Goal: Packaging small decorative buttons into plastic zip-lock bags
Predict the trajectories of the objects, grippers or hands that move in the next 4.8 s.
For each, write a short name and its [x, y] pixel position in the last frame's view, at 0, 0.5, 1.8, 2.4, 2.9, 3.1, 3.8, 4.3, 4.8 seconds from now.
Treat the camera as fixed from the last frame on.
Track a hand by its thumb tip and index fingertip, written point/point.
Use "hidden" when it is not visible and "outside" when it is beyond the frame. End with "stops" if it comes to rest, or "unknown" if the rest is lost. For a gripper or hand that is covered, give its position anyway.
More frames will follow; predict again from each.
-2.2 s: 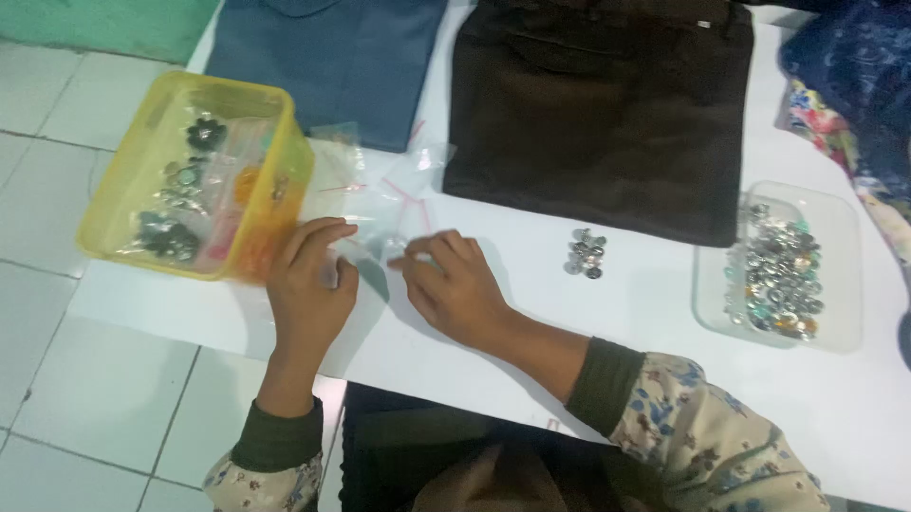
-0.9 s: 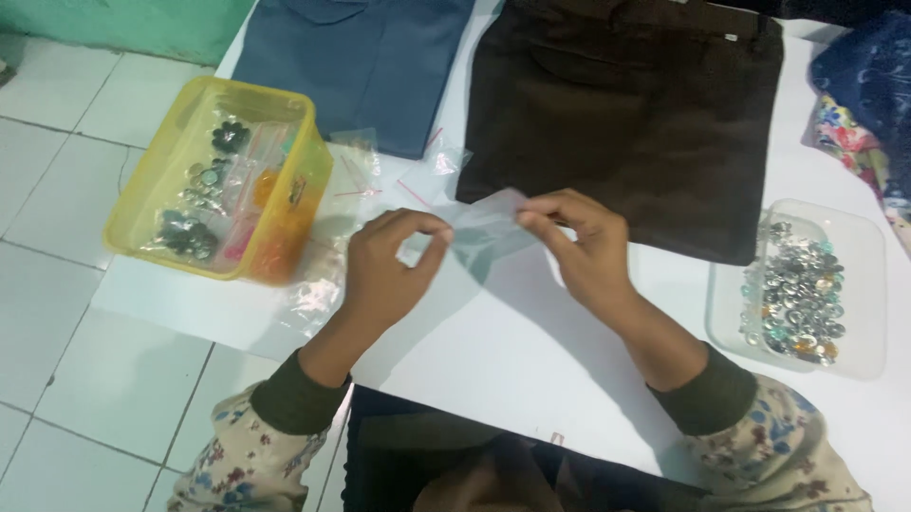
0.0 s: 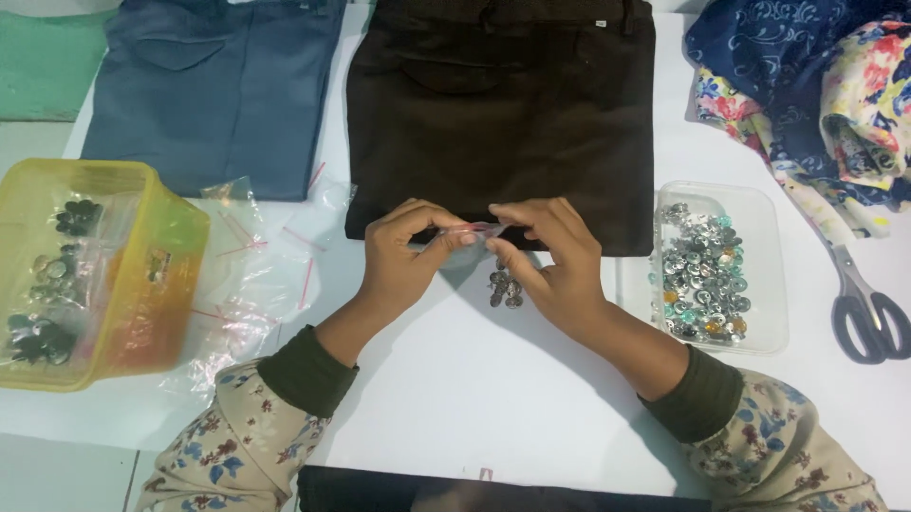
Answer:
small clear zip-lock bag: [473, 235] [481, 251] [461, 263] [442, 235] [449, 239] [451, 238] [451, 245] [448, 252] [456, 266]
round silver button: [495, 300] [495, 300] [495, 300] [495, 300] [495, 300] [495, 300] [495, 300] [488, 315] [491, 261]
left hand: [471, 229]/[468, 231] [469, 239]/[462, 254] [480, 295]/[483, 232] [477, 265]/[459, 215] [483, 264]/[465, 222] [484, 261]/[465, 222] [485, 264]/[467, 227] [481, 261]/[467, 228] [494, 279]/[480, 240]
right hand: [490, 240]/[495, 211] [482, 259]/[480, 260] [482, 274]/[474, 273] [492, 287]/[492, 283] [490, 288]/[490, 284] [486, 275]/[496, 279] [587, 245]/[573, 248] [494, 314]/[494, 309] [495, 264]/[492, 254]

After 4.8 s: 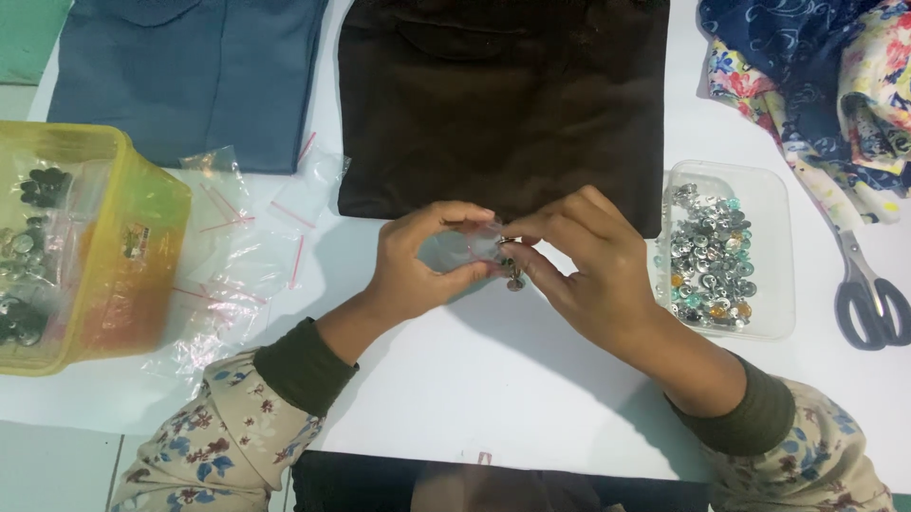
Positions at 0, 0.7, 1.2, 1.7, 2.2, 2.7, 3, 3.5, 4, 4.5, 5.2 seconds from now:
small clear zip-lock bag: [463, 245] [457, 216] [459, 217] [470, 245] [458, 221] [457, 219] [457, 221] [469, 245] [456, 216] [459, 218] [470, 244]
round silver button: [515, 283] [515, 283] [517, 286] [509, 241] hidden hidden hidden hidden hidden hidden hidden
round silver button: hidden hidden hidden hidden [506, 270] [504, 276] [498, 261] [496, 242] hidden hidden hidden
round silver button: [499, 259] [499, 259] [499, 259] [499, 259] [499, 259] [499, 259] [499, 259] [499, 259] [499, 259] [497, 263] [492, 233]
left hand: [503, 260]/[489, 218] [489, 233]/[466, 187] [490, 233]/[468, 192] [506, 262]/[486, 204] [477, 231]/[458, 183] [478, 230]/[455, 179] [483, 234]/[457, 182] [506, 262]/[485, 202] [473, 225]/[451, 178] [478, 229]/[455, 180] [505, 262]/[484, 200]
right hand: [505, 243]/[503, 233] [524, 286]/[522, 284] [528, 289]/[527, 288] [518, 247]/[515, 239] [518, 239]/[512, 225] [516, 279]/[513, 268] [509, 266]/[506, 260] [506, 240]/[503, 240] [509, 250]/[507, 241] [508, 266]/[505, 259] [504, 240]/[501, 233]

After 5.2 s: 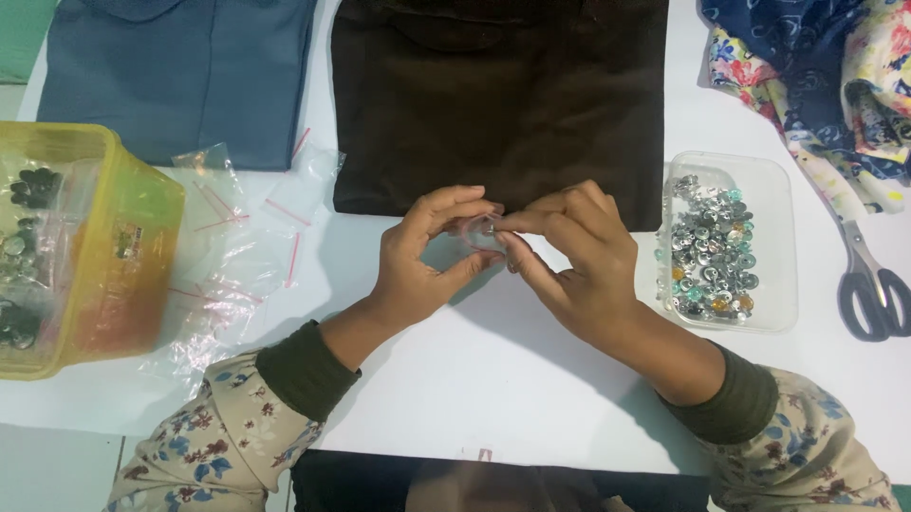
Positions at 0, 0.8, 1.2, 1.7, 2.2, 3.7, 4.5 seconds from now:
small clear zip-lock bag: [467, 238] [457, 214] [460, 218] [473, 233] [471, 230] [474, 229] [467, 220]
round silver button: hidden [505, 235] [507, 231] [500, 216] hidden hidden hidden
round silver button: hidden hidden hidden hidden [523, 246] [508, 218] hidden
round silver button: [512, 266] [512, 266] [512, 266] [512, 266] [512, 266] [512, 266] [510, 243]
left hand: [503, 255]/[480, 193] [470, 222]/[450, 173] [481, 232]/[451, 177] [500, 249]/[472, 186] [493, 244]/[470, 185] [495, 246]/[473, 184] [482, 233]/[455, 173]
right hand: [502, 233]/[498, 226] [510, 236]/[509, 232] [511, 234]/[512, 228] [510, 219]/[509, 216] [522, 205]/[522, 200] [520, 216]/[512, 211] [518, 248]/[516, 242]

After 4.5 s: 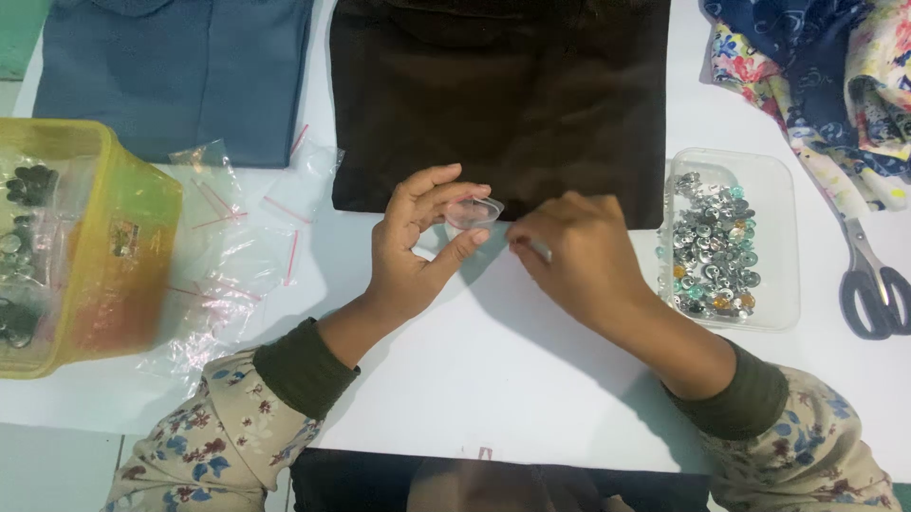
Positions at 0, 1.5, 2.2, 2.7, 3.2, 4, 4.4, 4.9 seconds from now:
small clear zip-lock bag: [468, 218] [462, 228] [480, 232] [475, 257] [493, 247] [486, 265] [476, 250] [419, 240]
round silver button: hidden [526, 266] [506, 220] hidden hidden hidden hidden hidden
left hand: [483, 231]/[456, 170] [462, 222]/[459, 172] [481, 242]/[476, 180] [466, 231]/[471, 172] [490, 241]/[494, 191] [483, 225]/[492, 252] [457, 218]/[477, 230] [417, 254]/[428, 244]
right hand: [519, 246]/[517, 239] [533, 271]/[533, 264] [516, 219]/[510, 211] [495, 243]/[497, 227] [508, 225]/[515, 216] [495, 241]/[495, 225] [503, 226]/[507, 223] [447, 216]/[455, 184]

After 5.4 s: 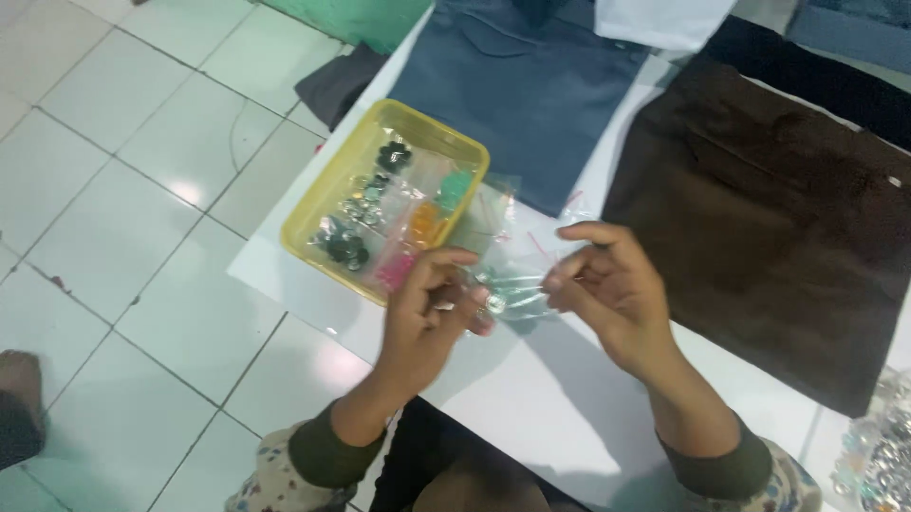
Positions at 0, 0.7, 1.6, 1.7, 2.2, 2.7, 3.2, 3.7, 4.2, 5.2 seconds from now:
small clear zip-lock bag: [507, 294] [382, 153] [398, 151] [398, 151] [398, 151] hidden hidden hidden hidden hidden
left hand: [479, 294]/[472, 262] [372, 152]/[364, 121] [389, 169]/[391, 149] [457, 187]/[463, 168] [865, 374]/[907, 366] [889, 451]/[907, 436] [907, 439]/[906, 434] [900, 429]/[899, 430] [904, 435]/outside outside
right hand: [552, 287]/[564, 231] [417, 189]/[403, 166] [466, 238]/[463, 221] [504, 270]/[501, 251] [785, 358]/[809, 340] outside outside outside outside outside

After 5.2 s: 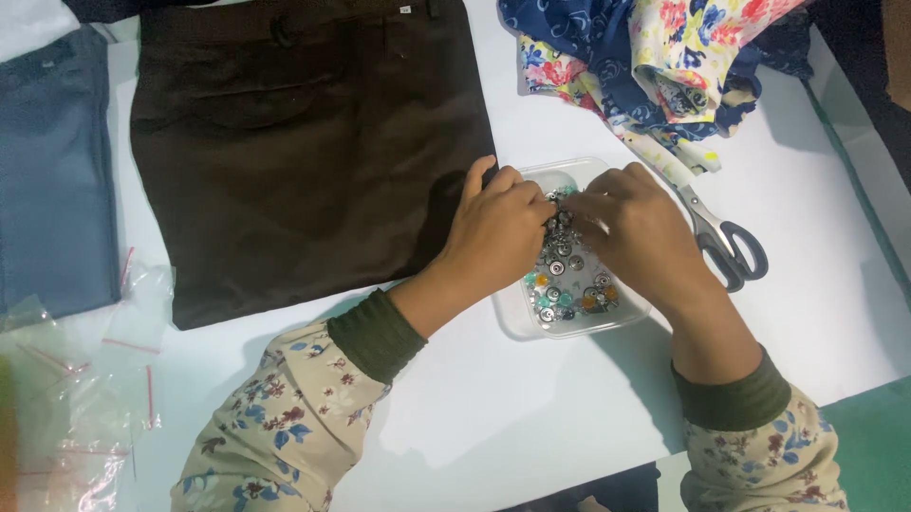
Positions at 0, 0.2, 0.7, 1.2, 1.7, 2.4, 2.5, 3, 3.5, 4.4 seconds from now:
dark metallic button: hidden hidden hidden hidden hidden [537, 211] [512, 223] [393, 305] [369, 295] [373, 305]
dark metallic button: hidden hidden hidden hidden [570, 205] [582, 189] [575, 198] [400, 340] [381, 299] [386, 302]
left hand: [544, 223]/[546, 216] [545, 226]/[543, 226] [537, 236]/[533, 235] [537, 247]/[541, 237] [542, 248]/[546, 241] [531, 220]/[535, 213] [504, 230]/[512, 222] [388, 309]/[391, 300] [369, 304]/[371, 288] [375, 318]/[368, 305]
right hand: [578, 223]/[572, 205] [566, 232]/[562, 214] [570, 223]/[563, 210] [560, 237]/[560, 228] [576, 208]/[579, 201] [574, 193]/[588, 163] [568, 199]/[579, 175] [405, 341]/[397, 345] [393, 299]/[387, 294] [395, 305]/[384, 291]

